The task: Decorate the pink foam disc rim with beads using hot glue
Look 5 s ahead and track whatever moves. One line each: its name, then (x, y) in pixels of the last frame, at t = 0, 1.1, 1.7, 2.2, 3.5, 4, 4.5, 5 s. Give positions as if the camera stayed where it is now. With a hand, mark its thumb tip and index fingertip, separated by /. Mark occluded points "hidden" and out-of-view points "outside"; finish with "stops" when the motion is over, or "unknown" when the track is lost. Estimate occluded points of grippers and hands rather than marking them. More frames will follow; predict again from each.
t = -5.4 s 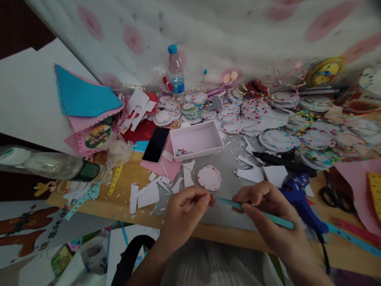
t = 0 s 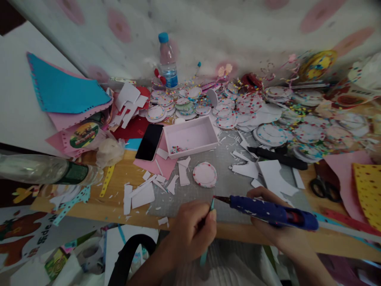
teal tweezers: (208, 230) (208, 230) (208, 231) (206, 226) (249, 195) (247, 195) (244, 194) (243, 193)
blue hot glue gun: (271, 213) (271, 213) (271, 210) (313, 192) (311, 186) stops
small red bead: (214, 197) (214, 197) (213, 198) (206, 189) (221, 177) stops
left hand: (214, 213)/(205, 233) (214, 212)/(206, 233) (214, 211)/(206, 234) (209, 197)/(209, 223) (219, 208)/(221, 188) stops
right hand: (251, 212)/(249, 204) (250, 212)/(250, 206) (253, 205)/(258, 200) (304, 200)/(317, 194) (238, 189)/(252, 192) (237, 189)/(249, 192) stops

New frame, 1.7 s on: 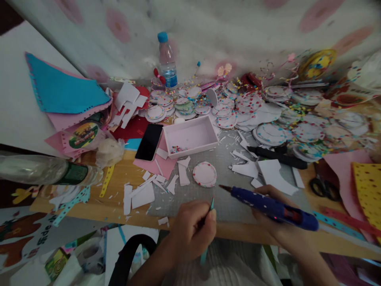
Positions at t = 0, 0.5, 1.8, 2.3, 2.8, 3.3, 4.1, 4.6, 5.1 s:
teal tweezers: (208, 230) (207, 226) (249, 194) (247, 195) (244, 194) stops
blue hot glue gun: (271, 209) (314, 192) (312, 195) stops
small red bead: (213, 198) (206, 189) (221, 176) stops
left hand: (214, 211)/(206, 234) (209, 197)/(209, 222) (219, 208)/(221, 187) (220, 208)/(221, 187) (220, 206)/(221, 186) (219, 206)/(222, 185) stops
right hand: (253, 204)/(257, 200) (304, 199)/(316, 193) (238, 189)/(252, 191) (237, 189)/(249, 191) stops

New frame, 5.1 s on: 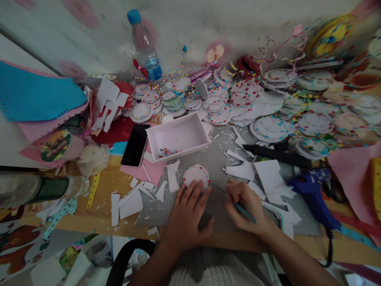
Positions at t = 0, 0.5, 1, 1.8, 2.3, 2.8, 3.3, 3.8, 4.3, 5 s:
teal tweezers: (235, 205) (235, 205) (235, 205) (246, 204) (250, 191) (299, 211) (275, 181) (246, 170) (235, 169) (187, 152)
right hand: (229, 197)/(238, 204) (229, 196)/(237, 203) (229, 196)/(237, 203) (236, 193)/(247, 199) (246, 186)/(246, 180) (267, 192)/(281, 189) (246, 173)/(253, 165) (228, 166)/(235, 158) (219, 167)/(234, 163) (182, 154)/(186, 153)

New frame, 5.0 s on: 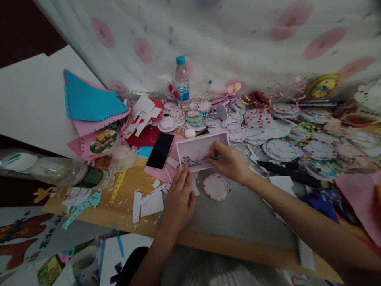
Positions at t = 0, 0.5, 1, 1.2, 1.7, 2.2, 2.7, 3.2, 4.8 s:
teal tweezers: (214, 157) (213, 153) (277, 186) (283, 205) (272, 226) (272, 226) (267, 224) (262, 222) (237, 250)
small red bead: hidden hidden (235, 175) (241, 191) (228, 213) (227, 214) (225, 215) (221, 213) hidden
left hand: (190, 191)/(193, 170) (190, 191)/(194, 171) (190, 182)/(193, 163) (188, 182)/(191, 167) (225, 215)/(233, 218) (224, 217)/(231, 224) (221, 216)/(227, 221) (218, 214)/(223, 218) unknown
right hand: (208, 159)/(214, 157) (204, 155)/(214, 153) (257, 182)/(286, 186) (266, 199)/(296, 205) (256, 221)/(283, 226) (257, 221)/(283, 226) (252, 219)/(278, 224) (247, 217)/(271, 222) (238, 246)/(226, 245)

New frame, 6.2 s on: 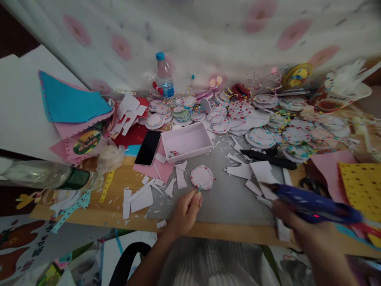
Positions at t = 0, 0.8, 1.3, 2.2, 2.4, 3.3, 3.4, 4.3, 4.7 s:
blue hot glue gun: (313, 204) (238, 190) (236, 190) (235, 190) (236, 191) (236, 191) (236, 191) (235, 194) (297, 182)
right hand: (261, 204)/(269, 201) (232, 197)/(233, 187) (232, 197)/(232, 186) (232, 197)/(233, 186) (232, 197)/(233, 186) (232, 197)/(234, 188) (232, 197)/(234, 189) (231, 200)/(234, 190) (286, 197)/(304, 181)

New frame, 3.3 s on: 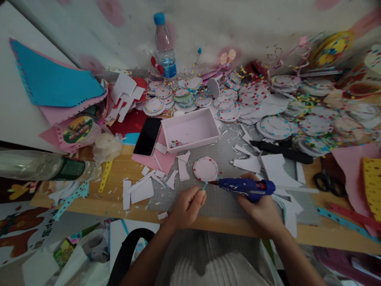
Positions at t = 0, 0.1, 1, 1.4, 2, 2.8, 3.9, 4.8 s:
teal tweezers: (201, 194) (201, 194) (200, 194) (200, 199) (224, 217) (261, 178) (249, 181) (249, 177)
blue hot glue gun: (244, 187) (244, 187) (242, 189) (315, 179) (301, 184) stops
small red bead: (207, 182) (207, 182) (206, 182) (207, 184) (219, 184) (231, 165) (222, 168) (222, 166)
left hand: (203, 190)/(200, 206) (203, 190)/(200, 206) (203, 191)/(199, 206) (206, 192)/(203, 209) (223, 191)/(229, 210) (211, 187)/(216, 179) (210, 182)/(211, 183) (210, 182)/(211, 183)
right hand: (238, 192)/(241, 183) (238, 193)/(240, 183) (237, 195)/(240, 185) (300, 194)/(323, 179) (245, 220)/(251, 220) (250, 172)/(265, 177) (239, 178)/(251, 180) (240, 174)/(252, 177)

